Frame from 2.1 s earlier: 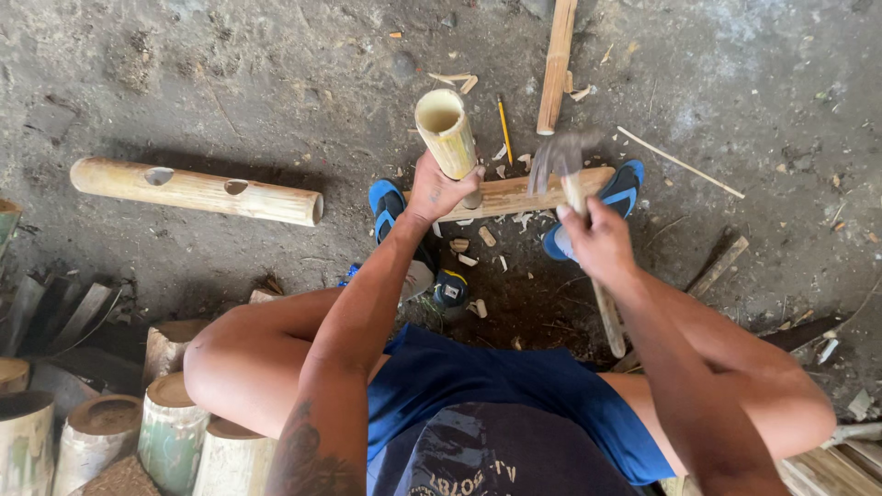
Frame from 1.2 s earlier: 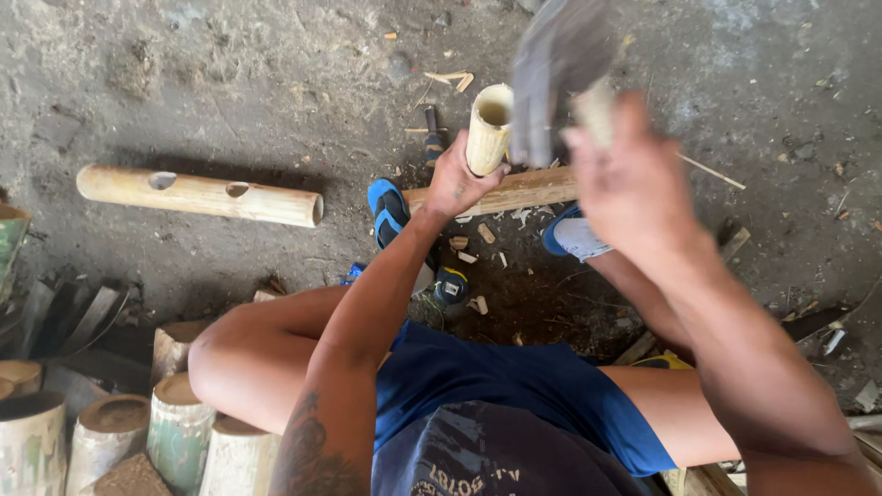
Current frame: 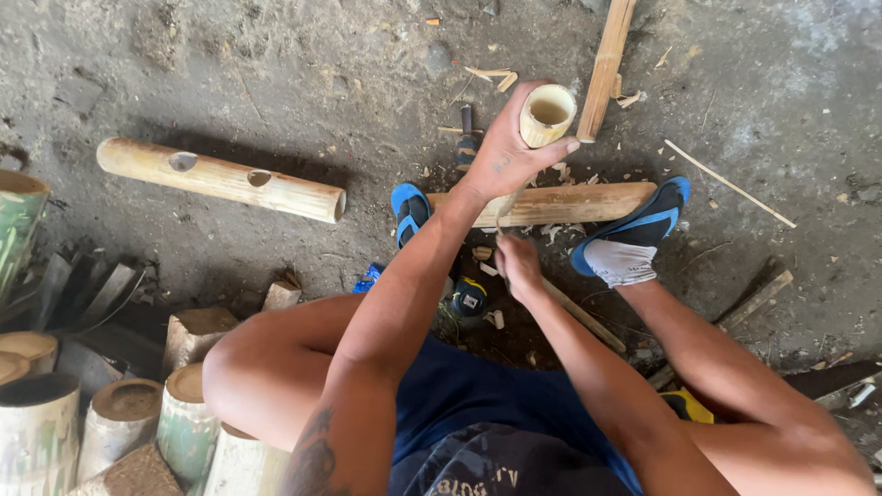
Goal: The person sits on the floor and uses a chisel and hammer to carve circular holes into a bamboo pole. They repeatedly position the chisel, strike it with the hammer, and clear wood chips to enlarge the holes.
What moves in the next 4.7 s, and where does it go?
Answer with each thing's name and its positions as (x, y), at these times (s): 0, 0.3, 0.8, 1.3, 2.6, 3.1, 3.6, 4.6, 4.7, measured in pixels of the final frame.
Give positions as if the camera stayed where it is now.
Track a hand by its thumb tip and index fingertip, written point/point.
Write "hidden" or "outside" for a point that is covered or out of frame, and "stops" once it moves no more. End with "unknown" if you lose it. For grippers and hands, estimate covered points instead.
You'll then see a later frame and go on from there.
pale yellow bamboo tube: (531, 149) (530, 169) (545, 144) (557, 147) (497, 103) (527, 24) (468, 46) stops
yellow pencil: (542, 114) (542, 114) (542, 114) (542, 114) (542, 114) (542, 114) (539, 127) (568, 213) (568, 218)
thick bamboo pole with carved hole: (543, 205) (543, 205) (543, 205) (543, 205) (543, 205) (539, 205) (514, 208) (496, 216) (494, 215)
thin bamboo strip: hidden (725, 153) (630, 114) (564, 87) stops
left hand: (573, 148)/(556, 94) (557, 144)/(558, 93) (589, 143)/(554, 97) (610, 153)/(592, 103) outside (491, 224)/(494, 182) (449, 204)/(475, 173) (450, 213)/(465, 186) (449, 210)/(464, 185)
right hand: (501, 238)/(501, 257) (792, 262)/(766, 298) (521, 170)/(527, 129) (509, 172)/(528, 140) (509, 241)/(527, 209) (507, 124)/(529, 114) (538, 157)/(549, 158) (540, 210)/(546, 211) (540, 214)/(541, 212)

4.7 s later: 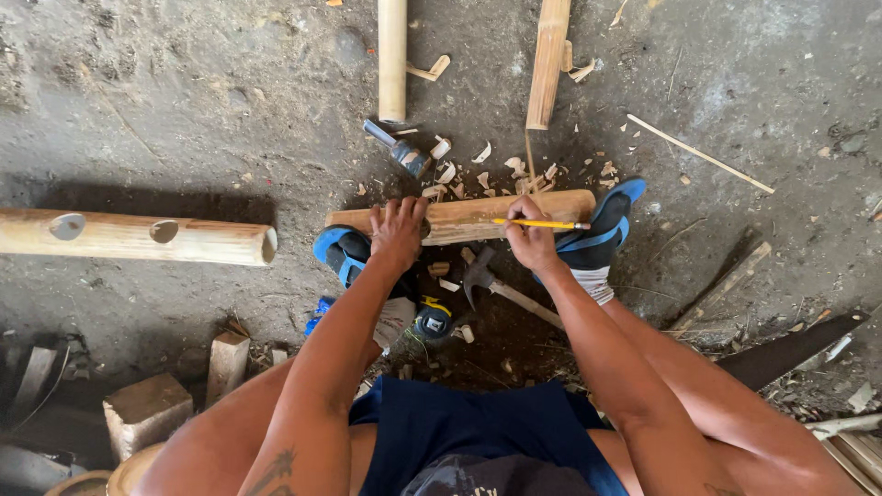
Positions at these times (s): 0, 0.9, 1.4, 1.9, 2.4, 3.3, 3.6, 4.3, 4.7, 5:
tan bamboo tube: (547, 62) (548, 24) (583, 158) (611, 272) (595, 250) (601, 249) (597, 242) (604, 254) (597, 249) (594, 246)
yellow pencil: (542, 223) (576, 127) (559, 245) (532, 254) (530, 253) (532, 249) (533, 249) (504, 278) (523, 262) (516, 237)
left hand: (412, 230)/(424, 199) (438, 194)/(422, 177) (668, 133)/(620, 22) (632, 283)/(645, 214) (638, 278)/(654, 192) (633, 275)/(645, 211) (628, 275)/(630, 205) (630, 280)/(639, 218) (623, 277)/(632, 220) (620, 276)/(630, 218)
right hand: (511, 221)/(512, 219) (543, 110)/(539, 110) (531, 255)/(532, 223) (507, 219)/(513, 193) (509, 221)/(512, 200) (515, 216)/(515, 201) (520, 219)/(518, 205) (499, 278)/(500, 255) (516, 260)/(514, 253) (543, 236)/(548, 219)

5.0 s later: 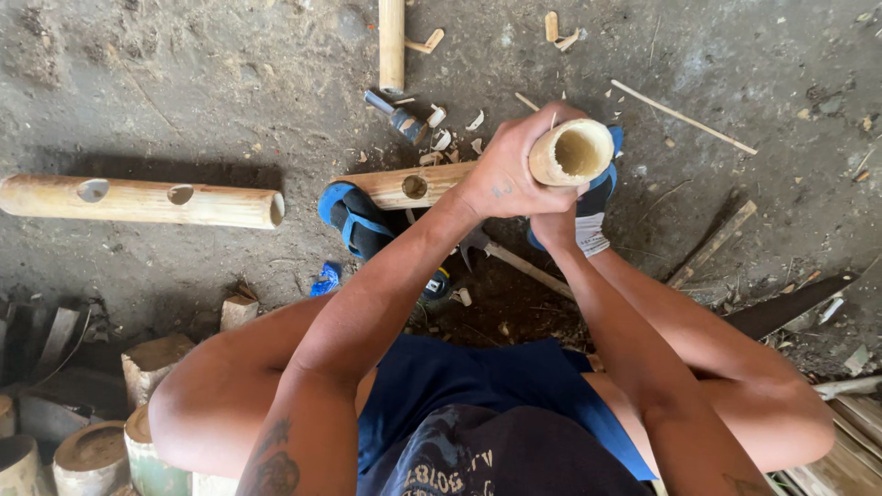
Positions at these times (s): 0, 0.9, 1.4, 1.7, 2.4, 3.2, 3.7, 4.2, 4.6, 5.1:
claw hammer: (517, 263) (517, 263) (517, 263) (517, 263) (517, 263) (517, 263) (526, 267) (557, 228) (574, 166) (492, 163)
tan bamboo tube: (554, 160) (544, 143) (538, 102) (515, 97) (466, 32) stops
yellow pencil: (500, 198) (465, 108) (490, 109) (505, 110) (532, 111) (480, 113) (429, 269) stops
dark-handled chisel: (397, 116) (397, 116) (397, 116) (397, 116) (397, 116) (388, 106) (398, 147) (444, 165) (455, 163) (451, 169)
left hand: (580, 189)/(585, 130) (568, 174)/(571, 106) (575, 126)/(568, 64) (558, 103)/(555, 61) (477, 102)/(456, 98) (413, 122)/(415, 98) (417, 139)/(389, 131) (468, 163)/(450, 150) (476, 163)/(461, 150) (473, 165)/(459, 152)
right hand: (525, 189)/(530, 173) (477, 140)/(471, 125) (493, 139)/(485, 122) (513, 140)/(509, 129) (535, 155)/(536, 143) (498, 161)/(496, 155) (502, 264)/(507, 244) (547, 227)/(552, 213) (559, 175)/(575, 128) (490, 173)/(504, 155)

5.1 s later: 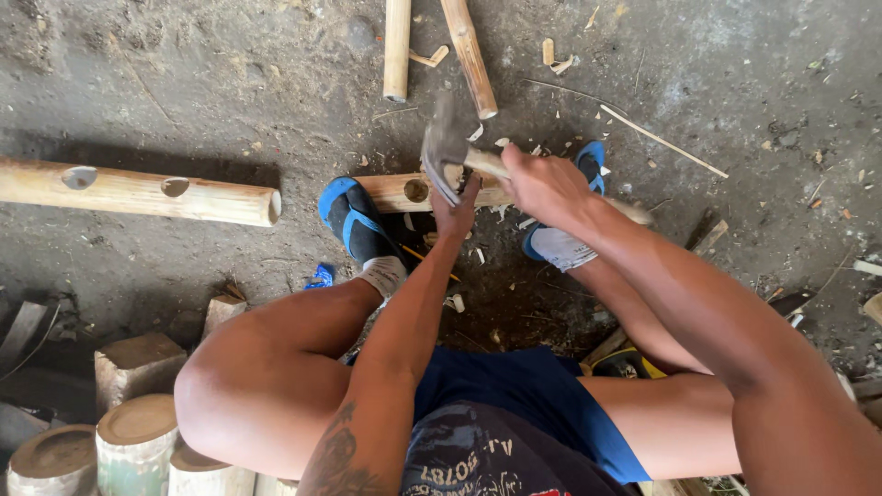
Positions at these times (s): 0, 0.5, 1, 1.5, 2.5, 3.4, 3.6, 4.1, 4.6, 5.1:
claw hammer: (503, 168) (485, 171) (492, 174) (558, 222) (584, 237) (609, 210) (639, 203) (750, 198) (698, 201) (601, 212)
dark-handled chisel: (453, 179) (444, 183) (451, 183) (483, 140) (531, 140) (552, 165) (556, 169) (560, 171) (553, 175) (543, 170)
left hand: (476, 176)/(462, 163) (471, 179)/(463, 167) (475, 181)/(460, 167) (495, 138)/(480, 133) (544, 158)/(536, 121) (544, 189)/(557, 158) (542, 198)/(559, 159) (550, 196)/(564, 155) (547, 200)/(561, 166) (538, 194)/(547, 164)
right hand: (499, 178)/(512, 162) (491, 165)/(489, 162) (505, 179)/(504, 162) (541, 220)/(548, 227) (563, 235)/(568, 243) (592, 220)/(599, 212) (619, 221)/(623, 212) (714, 206)/(720, 207) (707, 209)/(698, 206) (588, 220)/(591, 217)

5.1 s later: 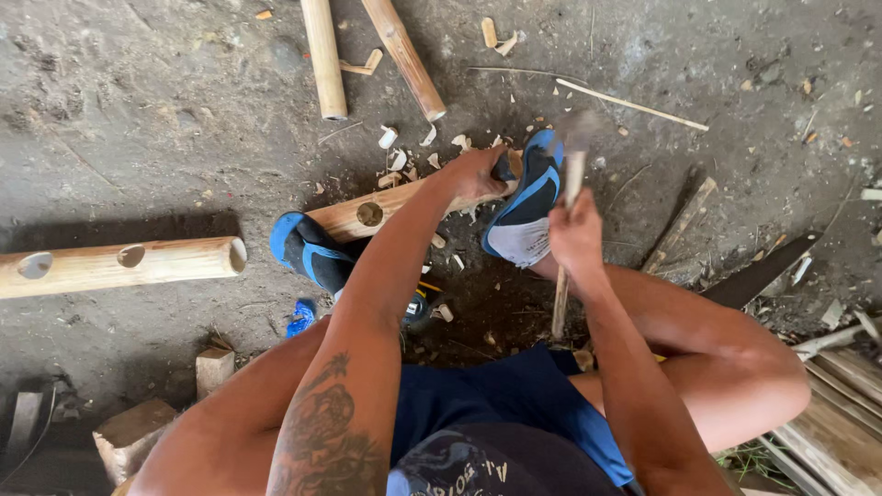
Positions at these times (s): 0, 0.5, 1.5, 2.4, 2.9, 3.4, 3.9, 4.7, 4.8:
claw hammer: (571, 204) (548, 224) (537, 239) (534, 237) (496, 177) (449, 175) (499, 178) (551, 224) (552, 223)
dark-handled chisel: (500, 169) (417, 166) (416, 162) (411, 163) (416, 192) (428, 188) (429, 146) (447, 138) (452, 141)
left hand: (503, 193)/(508, 158) (426, 145)/(429, 143) (440, 162)/(419, 140) (431, 162)/(408, 141) (447, 200)/(431, 177) (443, 191)/(414, 171) (451, 154)/(423, 134) (475, 138)/(460, 123) (477, 143)/(464, 130)
right hand: (559, 212)/(562, 208) (537, 233)/(538, 228) (527, 245)/(527, 243) (522, 245)/(524, 242) (500, 193)/(493, 164) (452, 182)/(448, 156) (496, 190)/(498, 172) (544, 237)/(544, 232) (545, 236)/(544, 230)

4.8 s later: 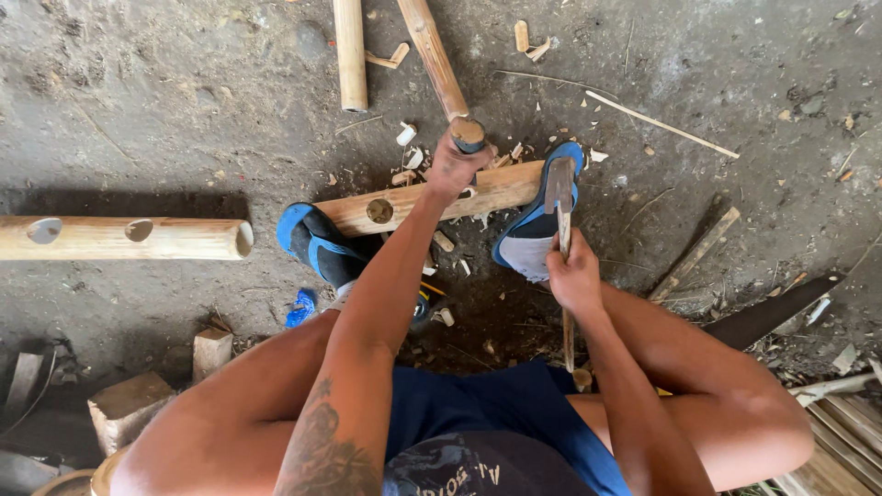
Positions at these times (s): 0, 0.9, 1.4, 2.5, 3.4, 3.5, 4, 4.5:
claw hammer: (564, 237) (585, 200) (532, 234) (479, 207) (530, 208) (539, 203) (541, 184) (492, 147)
dark-handled chisel: (467, 145) (494, 165) (411, 158) (431, 195) (449, 174) (430, 149) (443, 155) (451, 153)
left hand: (493, 149)/(480, 134) (507, 185)/(505, 142) (418, 155)/(406, 142) (456, 187)/(427, 166) (475, 186)/(452, 158) (457, 150)/(426, 124) (465, 145)/(455, 141) (475, 157)/(462, 141)
right hand: (555, 250)/(555, 243) (568, 210)/(573, 199) (525, 241)/(530, 232) (484, 214)/(482, 186) (526, 221)/(531, 207) (532, 215)/(539, 209) (534, 194)/(536, 185) (496, 163)/(499, 141)

